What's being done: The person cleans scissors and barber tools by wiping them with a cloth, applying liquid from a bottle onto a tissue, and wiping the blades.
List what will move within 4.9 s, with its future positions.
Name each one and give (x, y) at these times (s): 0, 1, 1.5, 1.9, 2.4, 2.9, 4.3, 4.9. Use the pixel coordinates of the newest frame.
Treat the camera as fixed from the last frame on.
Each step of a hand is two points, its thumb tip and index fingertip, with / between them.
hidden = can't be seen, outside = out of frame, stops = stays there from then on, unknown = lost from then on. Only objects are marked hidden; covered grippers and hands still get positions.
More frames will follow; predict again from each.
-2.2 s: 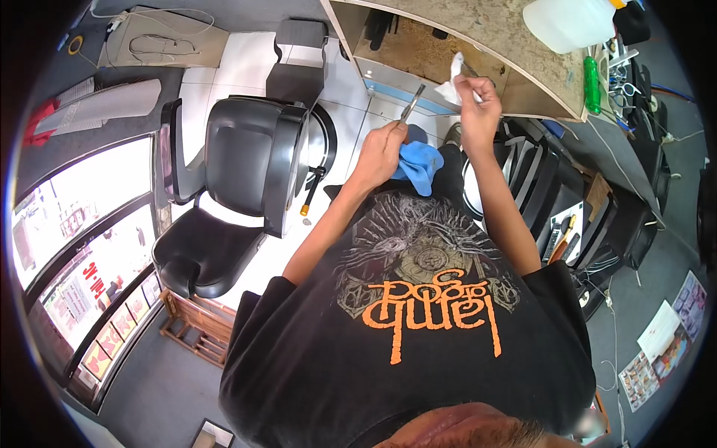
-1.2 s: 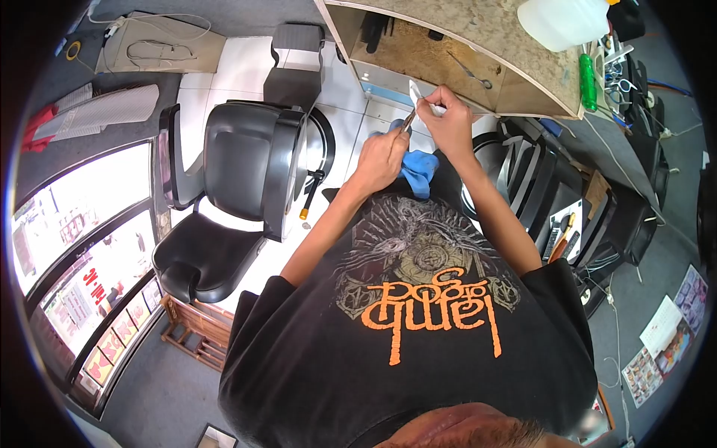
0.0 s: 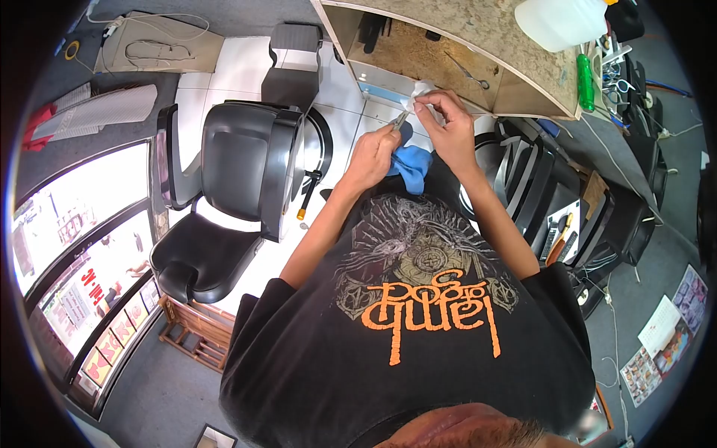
white tissue: (419, 96) (419, 99) (411, 105) (413, 105) (418, 113) (424, 100) (427, 112) (421, 123)
right hand: (419, 107)/(421, 103) (427, 104)/(427, 97) (415, 105)/(415, 103) (416, 105)/(413, 107) (416, 110)/(416, 96) (430, 103)/(435, 92) (418, 110)/(422, 98) (412, 123)/(415, 116)

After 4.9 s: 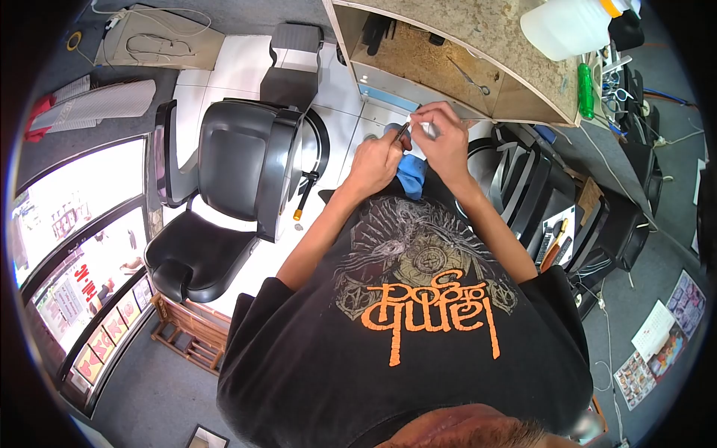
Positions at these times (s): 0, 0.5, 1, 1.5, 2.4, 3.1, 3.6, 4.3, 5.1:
white tissue: (423, 125) (428, 123) (438, 120) (432, 121) (426, 126) (429, 116) (427, 120) (426, 124) (435, 113)
right hand: (415, 125)/(418, 119) (417, 124)/(422, 119) (425, 119)/(429, 113) (424, 120)/(435, 113) (420, 121)/(431, 116) (421, 118)/(431, 114) (418, 122)/(428, 119) (421, 120)/(431, 117) (428, 113)/(431, 103)

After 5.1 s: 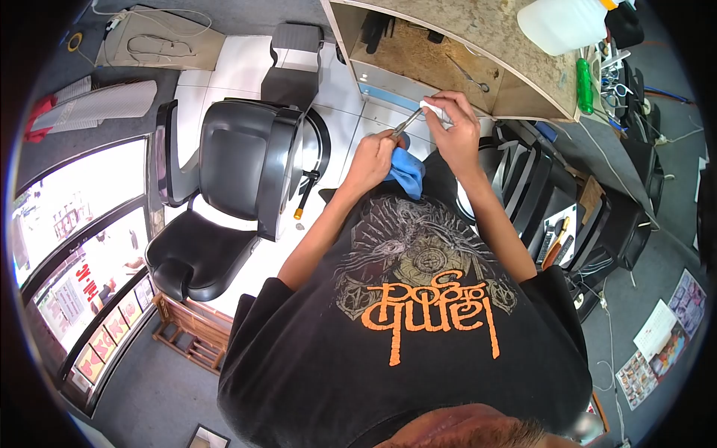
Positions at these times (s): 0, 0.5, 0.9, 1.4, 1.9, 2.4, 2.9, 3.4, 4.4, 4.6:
white tissue: (434, 110) (424, 124) (422, 128) (425, 125) (456, 100) (417, 121) (418, 121) (424, 127) (434, 113) (420, 128)
right hand: (427, 110)/(430, 100) (417, 123)/(418, 117) (413, 125)/(414, 119) (415, 121)/(416, 115) (447, 95)/(447, 87) (413, 125)/(413, 118) (412, 124)/(414, 119) (415, 124)/(419, 120) (427, 109)/(428, 104) (409, 126)/(412, 120)

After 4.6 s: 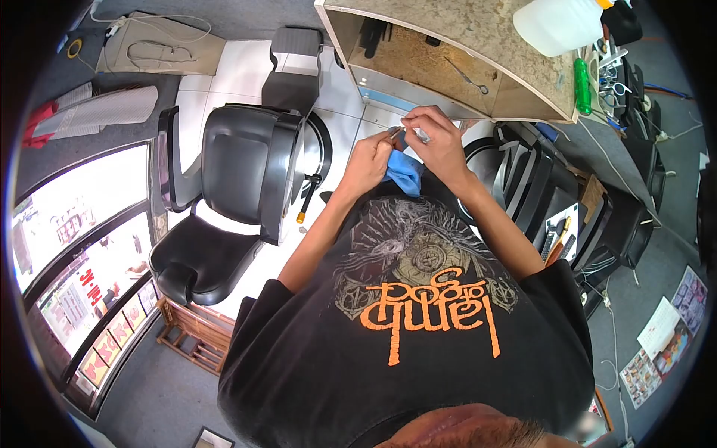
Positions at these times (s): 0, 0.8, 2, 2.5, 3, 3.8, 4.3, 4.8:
white tissue: (418, 132) (410, 134) (423, 113) (434, 103) (407, 109) (404, 113) (409, 110) (413, 104)
right hand: (408, 130)/(410, 125) (405, 129)/(407, 124) (414, 112)/(415, 105) (440, 95)/(440, 83) (414, 110)/(422, 102) (405, 118)/(412, 108) (410, 115)/(415, 108) (411, 108)/(415, 107)

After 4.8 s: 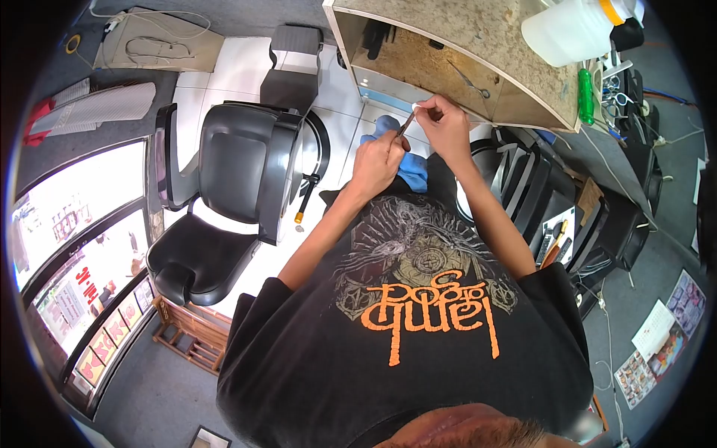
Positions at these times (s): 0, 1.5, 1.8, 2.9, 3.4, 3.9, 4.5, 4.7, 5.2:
straight razor: (404, 127) (399, 135) (397, 135) (401, 123) (409, 113) (503, 121) (442, 156) (453, 133) (428, 135)
blue cloth: (412, 170) (411, 174) (410, 174) (406, 171) (417, 159) (429, 140) (443, 110) (425, 104) (419, 139)
white tissue: (418, 109) (402, 121) (401, 121) (466, 103) (477, 97) stops
left hand: (396, 141)/(398, 149) (393, 141)/(401, 151) (391, 142)/(398, 152) (387, 138)/(397, 151) (396, 128)/(407, 141) (387, 99)/(420, 117) (404, 98)/(434, 97) (417, 98)/(411, 89) (429, 118)/(429, 123)
right hand: (415, 112)/(419, 111) (406, 132)/(403, 122) (406, 131)/(404, 123) (467, 104)/(470, 98) (434, 115)/(424, 113) (498, 121)/(482, 120) (450, 173)/(454, 166) (459, 160)/(455, 158) (433, 143)/(427, 143)

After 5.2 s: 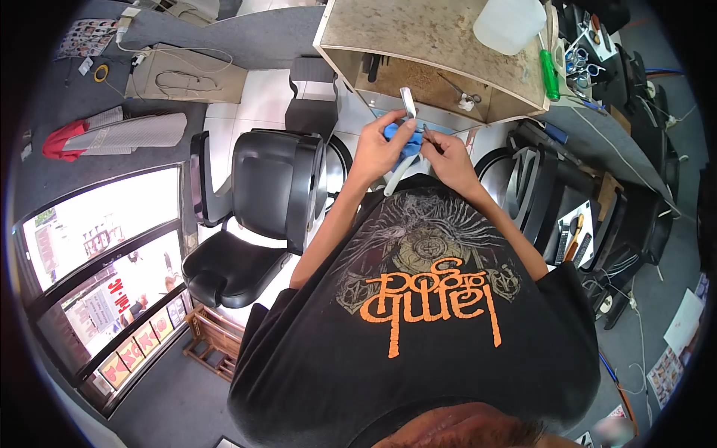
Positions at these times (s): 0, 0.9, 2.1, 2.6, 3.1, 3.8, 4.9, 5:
straight razor: (412, 137) (400, 130) (412, 152) (418, 153) (418, 147) (418, 136) (403, 121) (402, 122)
blue cloth: (404, 140) (401, 166) (401, 178) (404, 179) (405, 175) (411, 159) (384, 138) (383, 139)
metal razor blade holder insert: (408, 103) (436, 101) (441, 120) (446, 121) (444, 110) (423, 116) hidden hidden
left hand: (409, 122)/(412, 127) (395, 125)/(393, 156) (408, 151)/(398, 178) (414, 152)/(403, 180) (416, 143)/(410, 172) (417, 131)/(417, 152) (342, 100)/(381, 111) (344, 101)/(380, 112)
right hand: (418, 143)/(415, 144) (458, 116)/(443, 103) (464, 94)/(451, 107) (464, 99)/(452, 112) (444, 107)/(430, 122) (433, 102)/(415, 110) (418, 124)/(415, 143) (419, 125)/(415, 145)

